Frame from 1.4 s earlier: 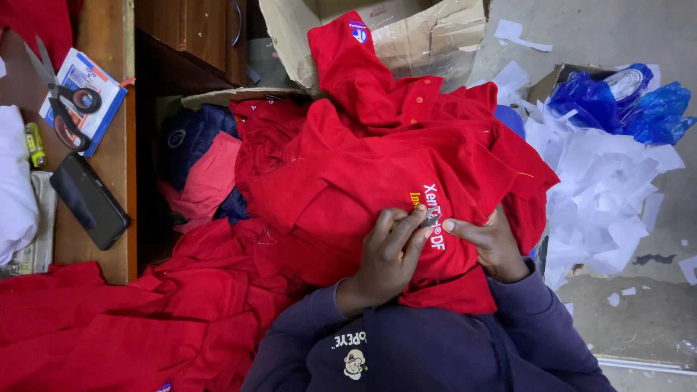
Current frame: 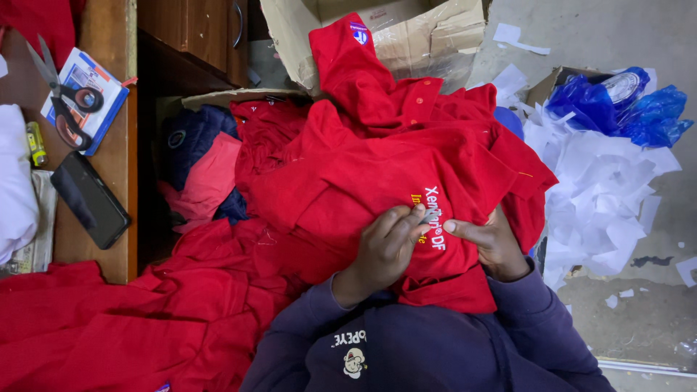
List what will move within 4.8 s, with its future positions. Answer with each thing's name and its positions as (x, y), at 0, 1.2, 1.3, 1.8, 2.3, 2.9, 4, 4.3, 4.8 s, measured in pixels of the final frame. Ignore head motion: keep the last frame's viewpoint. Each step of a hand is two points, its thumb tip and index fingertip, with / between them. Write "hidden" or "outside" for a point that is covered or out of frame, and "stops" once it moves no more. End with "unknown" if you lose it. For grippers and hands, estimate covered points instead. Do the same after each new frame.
red embroidered polo shirt: (387, 201) (385, 193) (386, 190) stops
small thread snips: (427, 217) (420, 207) (422, 207) (421, 210) (421, 210) (421, 208) (423, 203) (421, 199) (411, 196)
left hand: (428, 226)/(425, 208) (423, 214)/(421, 193) (425, 214)/(424, 192) (421, 217)/(426, 194) (420, 218)/(425, 195) (422, 217)/(425, 194) (424, 210)/(428, 194) (423, 212)/(423, 191) (415, 207)/(412, 184)
right hand: (440, 225)/(452, 181) (430, 186)/(432, 157) (433, 185)/(434, 159) (437, 184)/(436, 161) (436, 189)/(436, 164) (434, 190)/(434, 164) (435, 186)/(435, 161) (435, 187)/(435, 164) (431, 208)/(428, 175)

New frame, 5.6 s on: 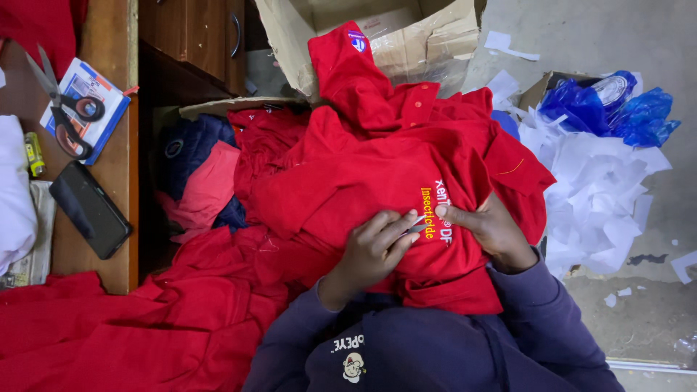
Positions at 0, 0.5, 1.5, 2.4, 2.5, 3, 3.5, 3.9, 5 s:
small thread snips: (415, 226) (411, 231) (413, 228) (414, 225) (416, 225) (411, 228) (410, 228) (416, 223) (410, 241)
right hand: (435, 215)/(436, 177) (441, 212)/(435, 186) (439, 212)/(437, 181) (440, 214)/(438, 182) (440, 214)/(438, 181) (440, 215)/(440, 182) (441, 220)/(441, 188) (442, 218)/(439, 188) (449, 211)/(441, 187)

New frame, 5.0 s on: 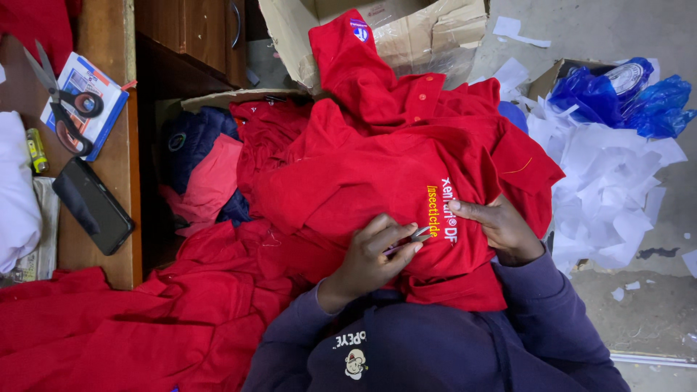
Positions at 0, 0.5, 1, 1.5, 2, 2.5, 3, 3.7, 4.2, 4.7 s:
right hand: (452, 207)/(443, 182) (451, 207)/(443, 181) (453, 207)/(445, 179) (452, 204)/(444, 178) (453, 206)/(445, 181) (453, 206)/(446, 179) (464, 209)/(453, 191) (460, 209)/(447, 192) (469, 211)/(457, 197) (467, 214)/(455, 195)

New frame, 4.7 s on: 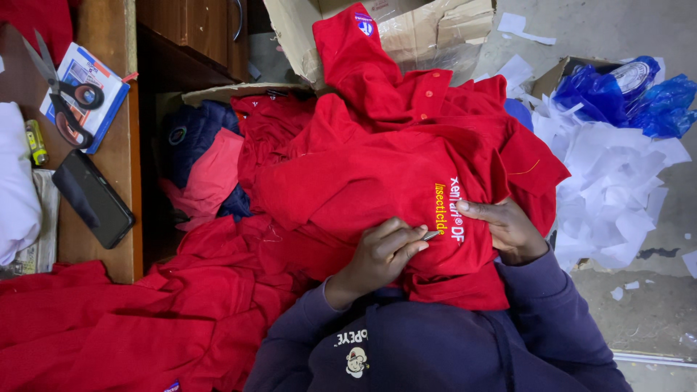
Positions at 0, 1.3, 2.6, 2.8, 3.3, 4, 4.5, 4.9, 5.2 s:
red embroidered polo shirt: (397, 195) (391, 193) (409, 195) (434, 186) (436, 188) (436, 188) (436, 188) (436, 188) hidden
red embroidered polo shirt: (269, 131) (269, 131) (269, 131) (269, 131) (276, 143) (273, 172) (437, 172) (440, 183) (439, 178)
small thread snips: (426, 235) hidden hidden (327, 153) hidden hidden (185, 246) (295, 244) (356, 225)
left hand: (427, 244)/(428, 231) (449, 263)/(466, 257) (306, 161)/(301, 137) (333, 156)/(343, 144) (282, 143)/(275, 155) (264, 321)/(267, 310) (225, 228)/(225, 240) (312, 225)/(316, 199) (383, 223)/(354, 176)
right hand: (471, 213)/(459, 193) (484, 192)/(467, 190) (467, 192)/(478, 147) (394, 184)/(406, 134) (393, 171)/(402, 127) (466, 170)/(423, 171) (402, 249)/(398, 222) (442, 276)/(431, 256) (521, 196)/(547, 159)

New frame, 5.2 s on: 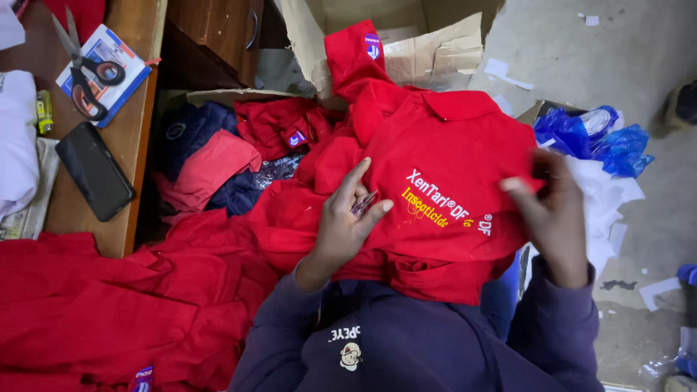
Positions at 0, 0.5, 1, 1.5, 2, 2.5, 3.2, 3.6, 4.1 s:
small thread snips: (363, 204) (386, 192) (386, 203) (414, 206) (420, 208) (425, 203) (431, 207) stops
left hand: (388, 203)/(365, 161) (403, 190)/(396, 153) (405, 211)/(397, 168) (411, 213)/(415, 203) (415, 215)/(420, 201) (417, 216)/(422, 199) (418, 219)/(429, 204) (416, 224)/(430, 203) (425, 217)/(430, 207)
right hand: (507, 186)/(529, 158) (487, 194)/(493, 170) (436, 202)/(438, 203) (435, 203)/(437, 207) (443, 203)/(442, 205) (444, 205)/(442, 209) (450, 205)/(447, 210) stops

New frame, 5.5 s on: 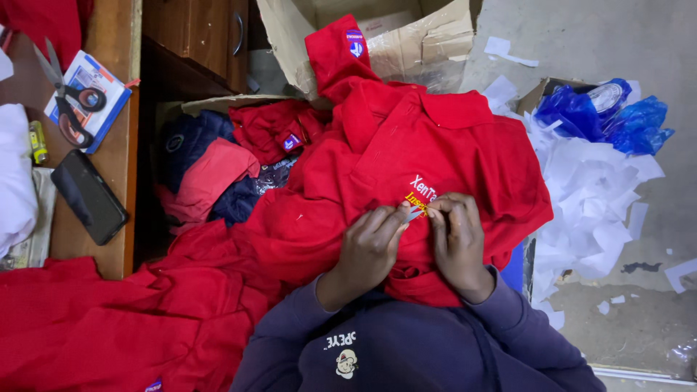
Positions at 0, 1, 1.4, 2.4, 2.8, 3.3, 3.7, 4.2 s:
small thread snips: (412, 215) (416, 211) (389, 216) (405, 221) (412, 217) (415, 216) (412, 219) (394, 216)
left hand: (406, 223)/(410, 212) (410, 223)/(416, 210) (404, 220)/(396, 192) (411, 227)/(408, 208) (411, 225)/(415, 214) (411, 226)/(415, 215) (407, 225)/(410, 209) (402, 222)/(413, 207)
right hand: (433, 210)/(432, 211) (437, 207)/(434, 212) (484, 241)/(474, 253) (439, 212)/(439, 201) (441, 212)/(443, 200) (443, 214)/(445, 201) stops

